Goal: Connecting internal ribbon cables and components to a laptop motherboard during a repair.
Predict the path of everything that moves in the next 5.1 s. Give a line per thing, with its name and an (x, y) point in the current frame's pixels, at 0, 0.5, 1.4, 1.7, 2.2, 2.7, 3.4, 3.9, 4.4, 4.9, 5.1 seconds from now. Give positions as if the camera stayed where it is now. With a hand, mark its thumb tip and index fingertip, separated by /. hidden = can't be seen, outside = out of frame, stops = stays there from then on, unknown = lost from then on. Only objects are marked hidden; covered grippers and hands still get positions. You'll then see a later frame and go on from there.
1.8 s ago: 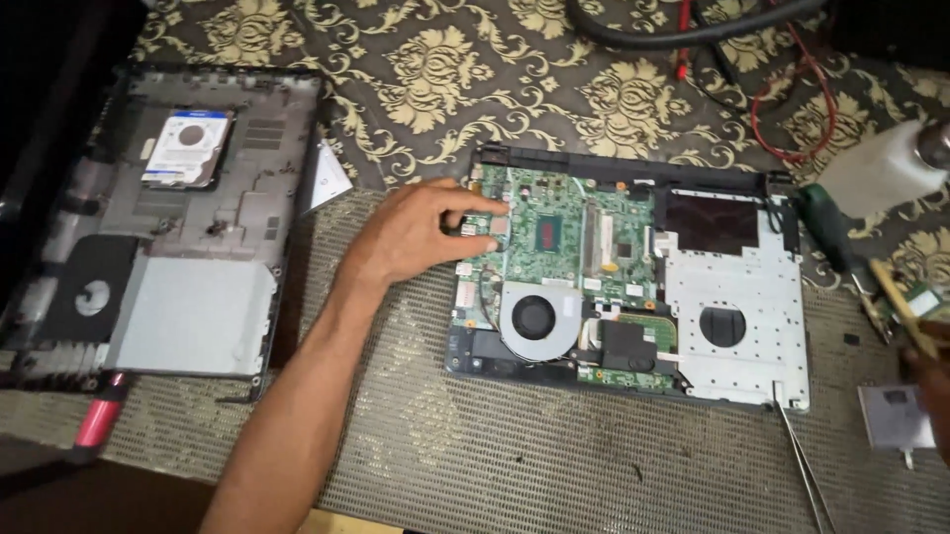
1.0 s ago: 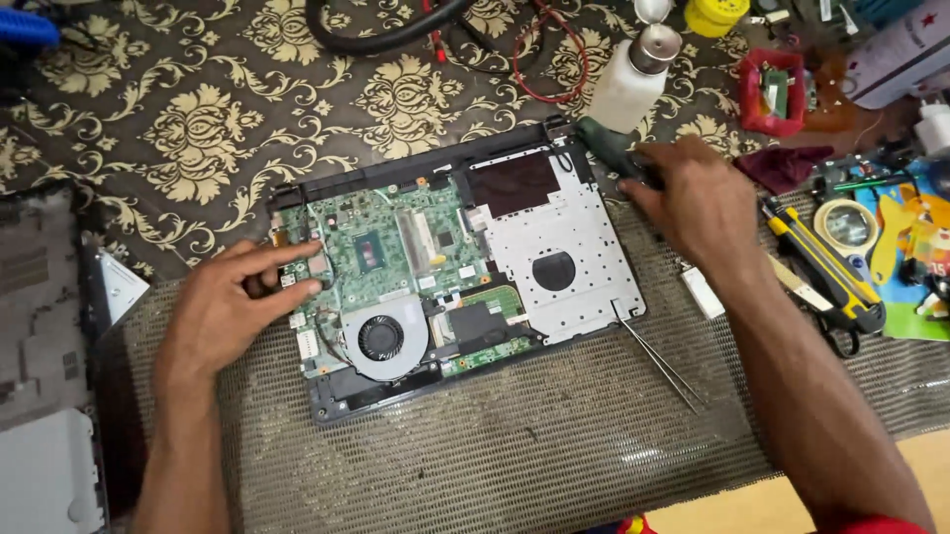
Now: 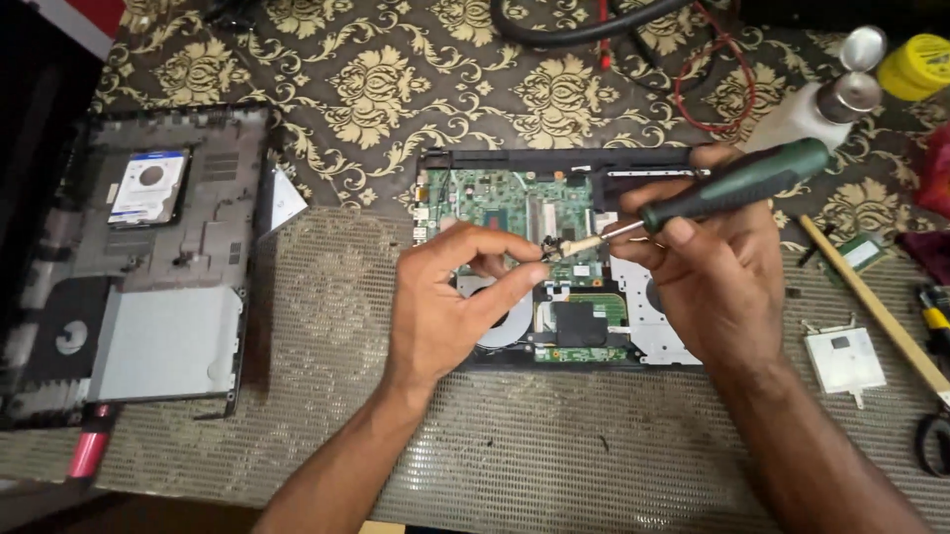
green-handled screwdriver: (683, 205) (678, 214) (679, 214) (665, 215) (755, 180) (736, 184) (623, 224) (598, 241) (577, 241) (576, 233) (562, 250)
left hand: (539, 276)/(528, 255) (551, 274)/(536, 247) (515, 252)/(509, 242) (520, 258)/(515, 243) (436, 273)/(440, 255) (495, 378)/(497, 328) stops
right hand: (667, 231)/(692, 157) (644, 221)/(673, 188) (662, 212)/(780, 176) (648, 207)/(784, 166) (769, 159)/(846, 138) (738, 166)/(739, 163) (587, 243)/(682, 160) (571, 259)/(636, 177) (542, 284)/(533, 243) (541, 283)/(542, 265) (542, 286)/(545, 268)

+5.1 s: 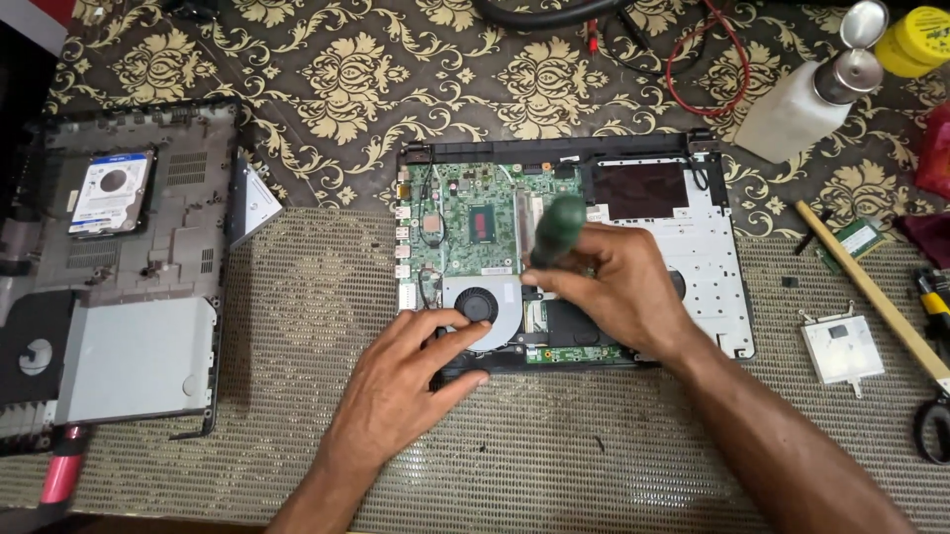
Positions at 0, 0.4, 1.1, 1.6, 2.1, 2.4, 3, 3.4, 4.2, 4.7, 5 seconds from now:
green-handled screwdriver: (549, 245) (560, 228) (556, 258) (550, 239) (754, 160) (802, 280) (773, 243) stops
left hand: (483, 382)/(481, 326) (449, 360)/(436, 299) (441, 378)/(396, 270) (441, 376)/(396, 269) (434, 372)/(398, 268) (441, 376)/(396, 269) (358, 299)/(370, 278) (414, 246)/(394, 190) (414, 248)/(417, 227) (419, 250)/(418, 223) (418, 252)/(419, 219)
right hand: (530, 284)/(533, 264) (538, 283)/(527, 257) (533, 285)/(530, 270) (532, 279)/(532, 261) (730, 224)/(734, 221) (798, 315)/(800, 317) (835, 251)/(847, 245) (534, 285)/(521, 274) (446, 218)/(430, 198) (457, 203)/(423, 193) (460, 200)/(433, 194)

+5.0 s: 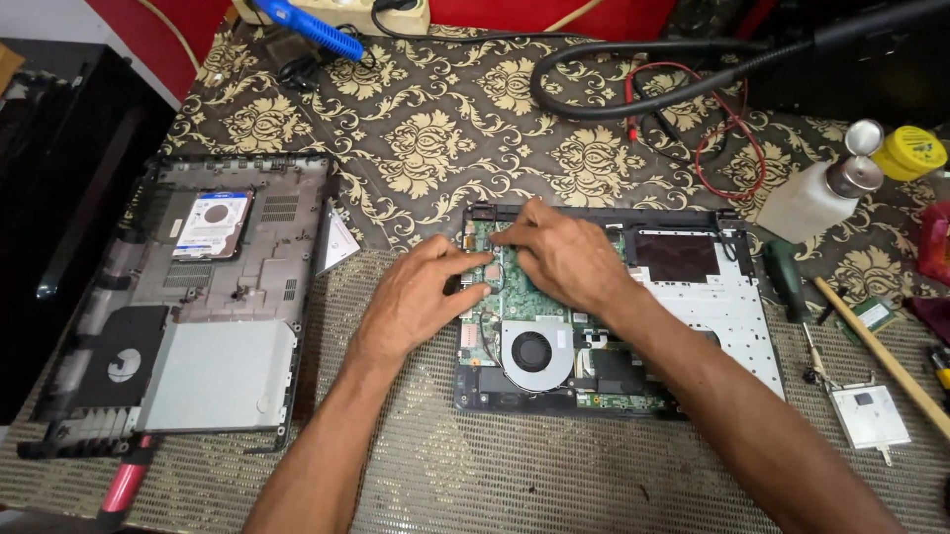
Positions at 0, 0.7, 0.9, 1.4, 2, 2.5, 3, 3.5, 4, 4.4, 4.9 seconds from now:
right hand: (524, 254)/(500, 248) (534, 276)/(515, 271) (528, 278)/(509, 273) (525, 277)/(508, 279) (511, 297)/(509, 292) (512, 292)/(506, 285) (524, 258)/(502, 252) (503, 256)/(496, 247) (484, 222)/(487, 208) (488, 220)/(491, 206) (483, 212)/(484, 207)

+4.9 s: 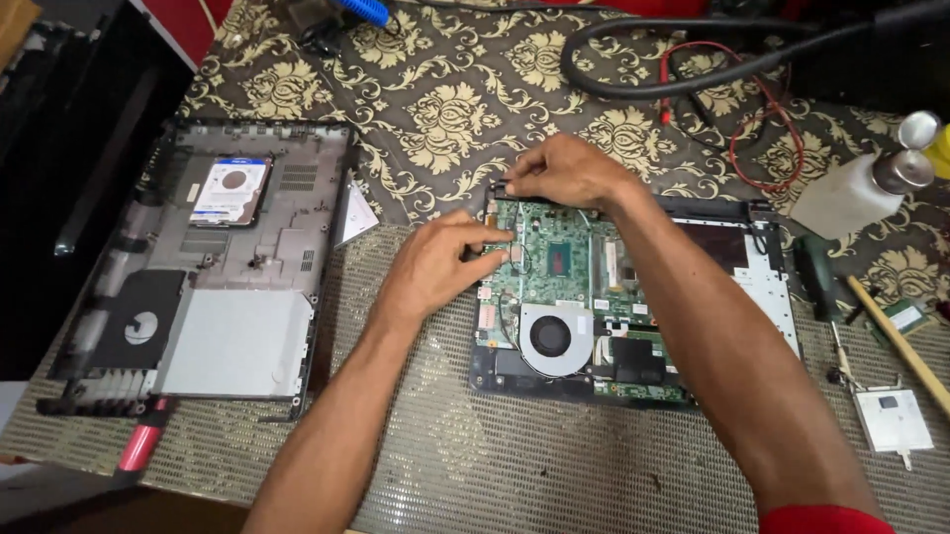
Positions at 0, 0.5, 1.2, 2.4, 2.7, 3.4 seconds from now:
green-handled screwdriver: (828, 311) (828, 311) (845, 298) (580, 130) (566, 137) (568, 135)
left hand: (498, 261)/(508, 244) (497, 263)/(504, 243) (490, 263)/(486, 220) stops
right hand: (506, 190)/(506, 186) (506, 199)/(510, 192) (807, 289)/(838, 246) (579, 133)/(638, 43) (570, 133)/(623, 52) (573, 133)/(622, 57)

